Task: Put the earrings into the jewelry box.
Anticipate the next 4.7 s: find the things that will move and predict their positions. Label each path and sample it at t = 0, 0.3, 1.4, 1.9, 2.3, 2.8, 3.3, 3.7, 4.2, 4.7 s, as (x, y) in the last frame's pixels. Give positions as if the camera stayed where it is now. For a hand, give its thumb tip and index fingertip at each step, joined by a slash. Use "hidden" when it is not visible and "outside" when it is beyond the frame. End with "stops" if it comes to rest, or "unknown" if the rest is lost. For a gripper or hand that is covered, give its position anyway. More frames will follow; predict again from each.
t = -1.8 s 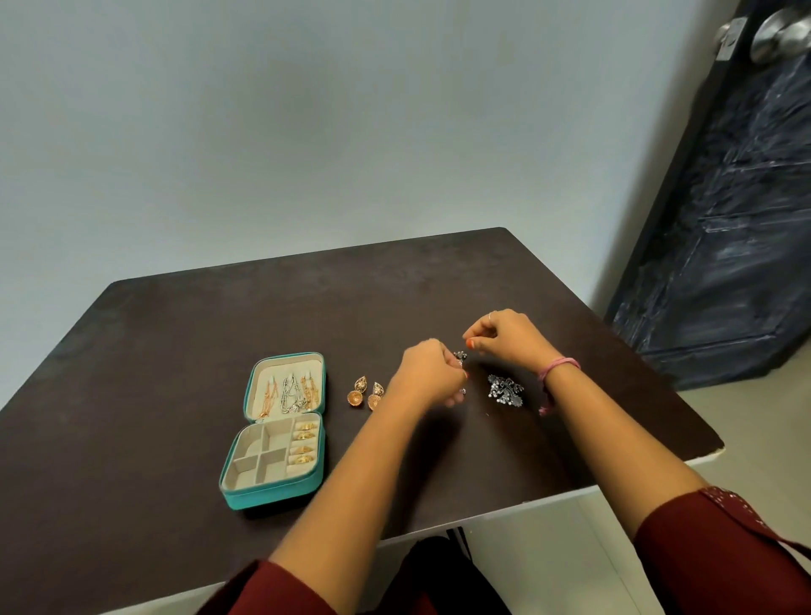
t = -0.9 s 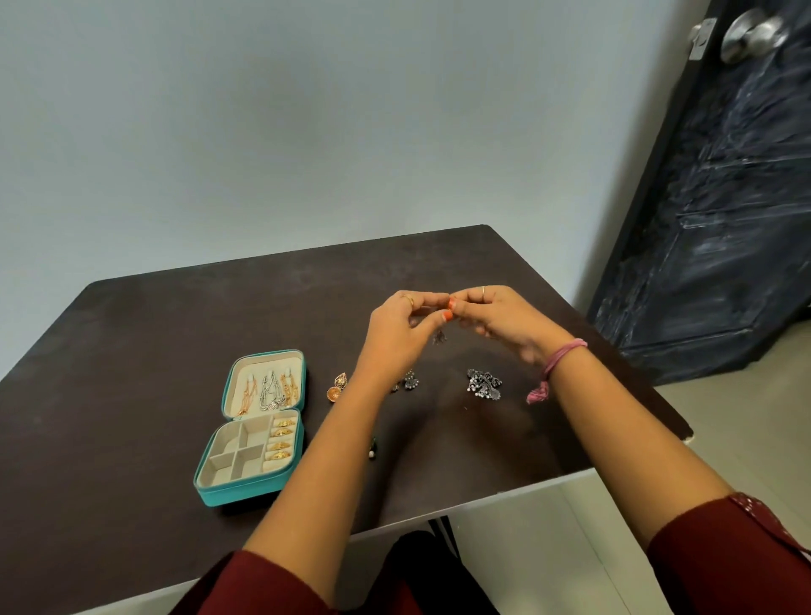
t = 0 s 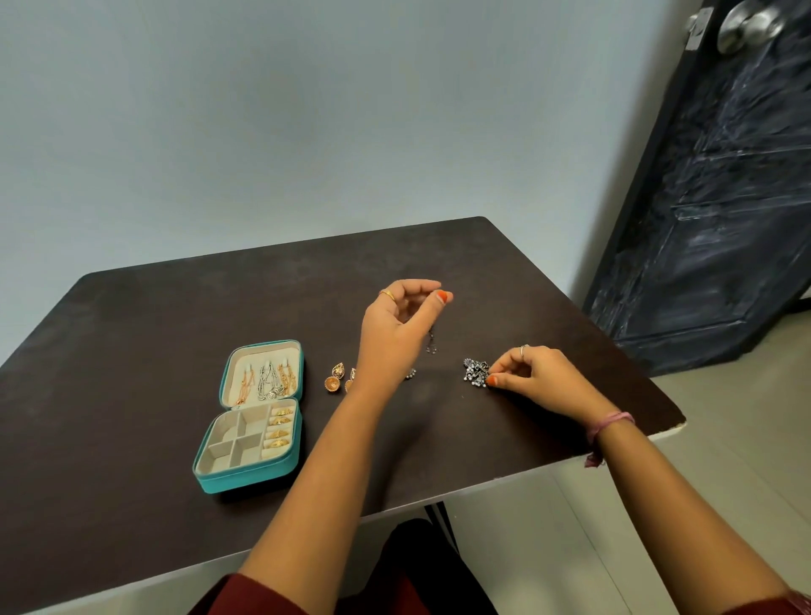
dark silver dangling earring: (432, 335) (434, 320) (436, 341) (428, 335) (411, 336) (378, 337) (356, 357) (370, 393) (387, 420) (392, 427)
dark silver dangling earring: hidden hidden (487, 370) (488, 368) (464, 329) (438, 322) (397, 337) (397, 382) (406, 418) (406, 423)
bright silver dangling earring: (483, 377) (494, 374) (519, 369) (516, 382) stops
left hand: (442, 295)/(440, 288) (441, 308)/(437, 290) (442, 333)/(446, 307) (410, 345)/(432, 307) (415, 313)/(419, 295) (376, 305)/(385, 295) (353, 320)/(370, 319) (373, 360)/(381, 352) (368, 416)/(399, 392) (378, 418)/(398, 406)
right hand: (487, 382)/(487, 377) (510, 366)/(511, 371) (519, 353)/(515, 360) (469, 352)/(473, 360) (470, 307)/(465, 315) (435, 286)/(426, 278) (412, 266)/(395, 310) (406, 304)/(393, 354) (406, 351)/(398, 391) (399, 376)/(399, 409)

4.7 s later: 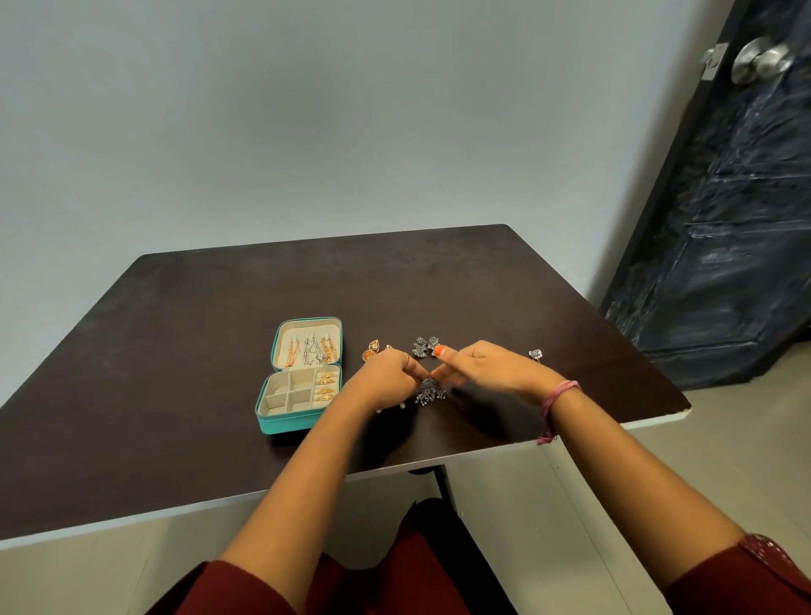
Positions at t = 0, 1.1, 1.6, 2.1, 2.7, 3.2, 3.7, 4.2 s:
bright silver dangling earring: hidden (526, 360) (530, 359) (527, 351) (498, 317) (492, 318) (488, 312) (507, 306)
bright silver dangling earring: (535, 355) (539, 360) (541, 357) (545, 351) (521, 319) (513, 319) (507, 315) (517, 312)
left hand: (412, 384)/(429, 377) (514, 361)/(515, 356) (520, 355)/(522, 355) (523, 329)/(532, 327) (500, 300)/(516, 289) (495, 292)/(491, 274) (487, 286)/(493, 281) (458, 287)/(475, 280)
right hand: (434, 346)/(431, 379) (563, 372)/(541, 359) (551, 375)/(532, 370) (550, 330)/(537, 320) (513, 293)/(512, 288) (507, 288)/(503, 279) (499, 290)/(494, 275) (506, 281)/(505, 272)

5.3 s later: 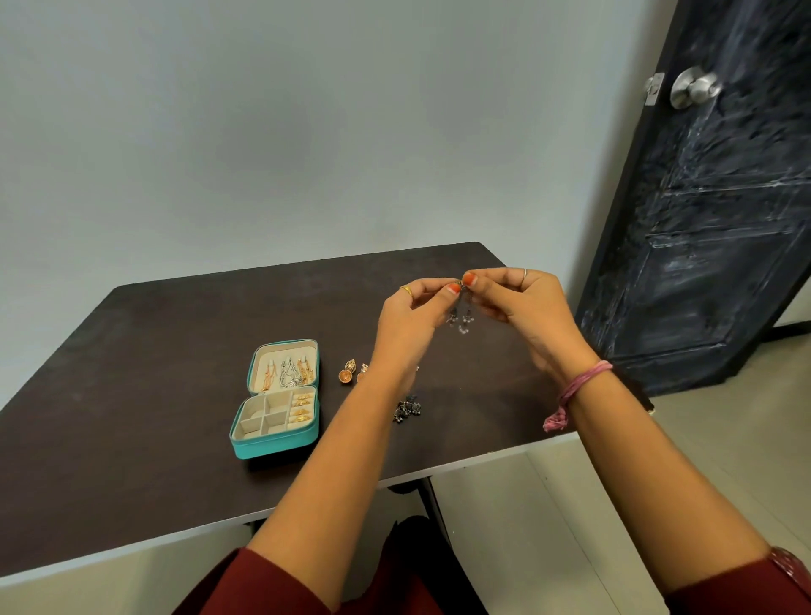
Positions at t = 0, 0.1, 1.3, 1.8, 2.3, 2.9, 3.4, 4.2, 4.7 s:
bright silver dangling earring: (455, 309) (461, 308) (448, 349) (452, 375) (455, 381) (447, 382) stops
bright silver dangling earring: (466, 311) (474, 311) (464, 351) (464, 374) (464, 380) stops
green and gold earring: (356, 415) (356, 415) (356, 415) (356, 415) (356, 415) (356, 415) (356, 415) (318, 372) (286, 337)
green and gold earring: (374, 413) (374, 413) (374, 413) (374, 413) (374, 413) (374, 413) (374, 413) (342, 379) (318, 353)
left hand: (456, 288)/(461, 284) (454, 288)/(459, 284) (429, 361)/(459, 333) (439, 383)/(458, 357) (441, 390)/(460, 378) (412, 351)/(417, 356) (345, 387)/(347, 390) (351, 388)/(350, 387) (284, 335)/(281, 326)
right hand: (468, 277)/(465, 276) (469, 278)/(465, 278) (482, 312)/(457, 328) (477, 336)/(456, 351) (467, 350)/(450, 366) (462, 349)/(449, 354) (392, 380)/(387, 381) (367, 392)/(366, 396) (319, 356)/(310, 340)

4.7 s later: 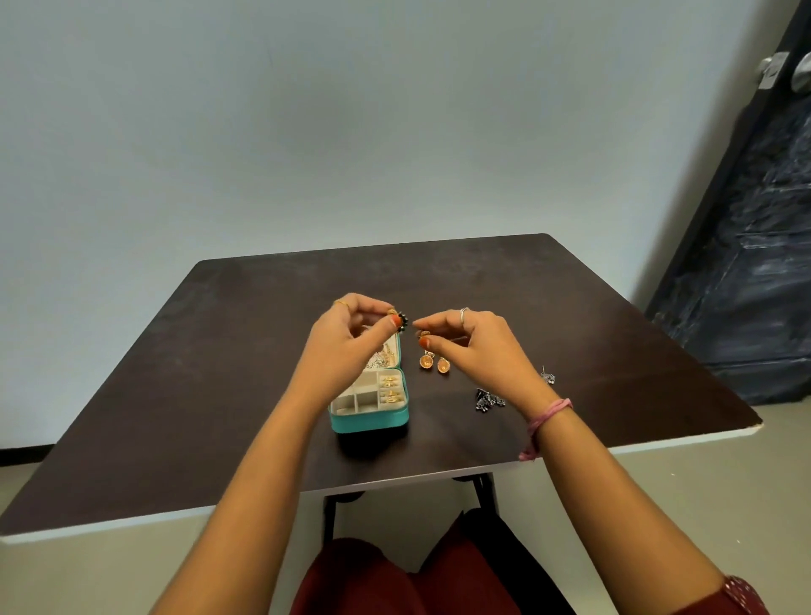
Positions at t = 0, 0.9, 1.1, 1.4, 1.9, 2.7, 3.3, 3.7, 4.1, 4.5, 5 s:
green and gold earring: (398, 320) (321, 382) (337, 405) (343, 413) (345, 421) (334, 417) stops
green and gold earring: (422, 337) (350, 365) (347, 377) (351, 377) (353, 378) (339, 405) (334, 417) (341, 411) stops
left hand: (395, 317)/(390, 308) (324, 392)/(327, 366) (340, 414)/(340, 389) (345, 420)/(340, 397) (343, 411)/(347, 403) (332, 414)/(325, 407) (331, 415)/(329, 406) (322, 405)/(326, 401) (349, 342)/(350, 335) (422, 336)/(421, 338) (421, 353)/(424, 349)
right hand: (423, 341)/(413, 324) (357, 368)/(353, 349) (357, 383)/(352, 363) (360, 382)/(355, 362) (362, 385)/(356, 363) (351, 405)/(338, 392) (342, 410)/(331, 404) (378, 379)/(369, 374) (449, 347)/(439, 344) (447, 347)/(450, 357) (452, 354)/(448, 359)

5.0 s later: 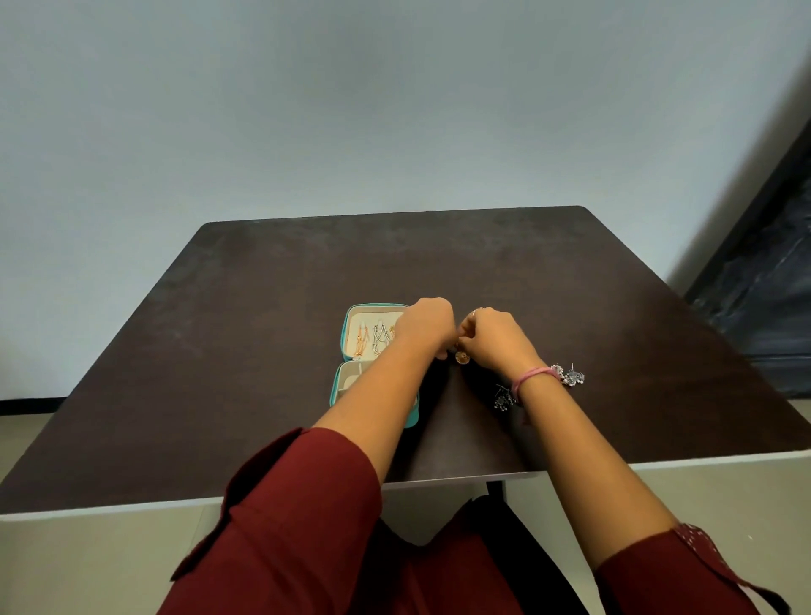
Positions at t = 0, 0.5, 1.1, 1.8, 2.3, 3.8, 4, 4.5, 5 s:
peach and gold earring: (434, 335) (424, 320) (373, 333) (371, 413) (377, 417) (373, 418) (375, 417) hidden hidden
peach and gold earring: (463, 354) (442, 315) (404, 320) (378, 372) (382, 375) (382, 407) (377, 411) (376, 401) (374, 405)
left hand: (436, 341)/(439, 338) (434, 295)/(435, 285) (356, 319)/(375, 310) (370, 413)/(371, 393) (378, 409)/(378, 401) (363, 393)/(370, 379) (367, 398)/(375, 384) (384, 402)/(371, 397) (376, 400)/(377, 403)
right hand: (471, 343)/(466, 348) (442, 300)/(437, 291) (425, 297)/(405, 295) (395, 354)/(381, 346) (394, 360)/(386, 349) (392, 410)/(389, 389) (391, 402)/(391, 388) (394, 390)/(392, 390) (391, 394)/(387, 395)

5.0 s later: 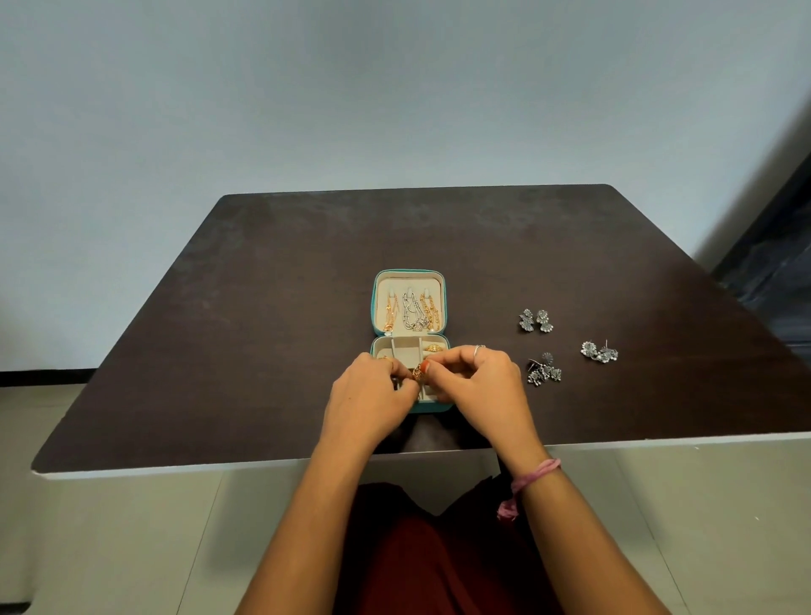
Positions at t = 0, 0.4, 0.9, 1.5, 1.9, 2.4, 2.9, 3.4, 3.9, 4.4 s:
peach and gold earring: (417, 374) (413, 374) (410, 386) (413, 390) (415, 385) (415, 387) (417, 387) (415, 380) (415, 385) (414, 388)
left hand: (411, 372)/(412, 375) (407, 373)/(405, 382) (397, 373)/(405, 379) (392, 374)/(414, 376) (413, 364)/(404, 381) (419, 372)/(398, 381) (413, 375)/(404, 383) (412, 369)/(409, 381) (406, 382)/(400, 391) (408, 369)/(401, 391)
right hand: (429, 366)/(425, 366) (422, 364)/(420, 363) (410, 381)/(411, 381) (434, 389)/(412, 382) (446, 386)/(424, 378) (446, 382)/(429, 375) (446, 382)/(429, 375) (447, 382)/(429, 377) (445, 381)/(428, 376) (440, 384)/(420, 380)

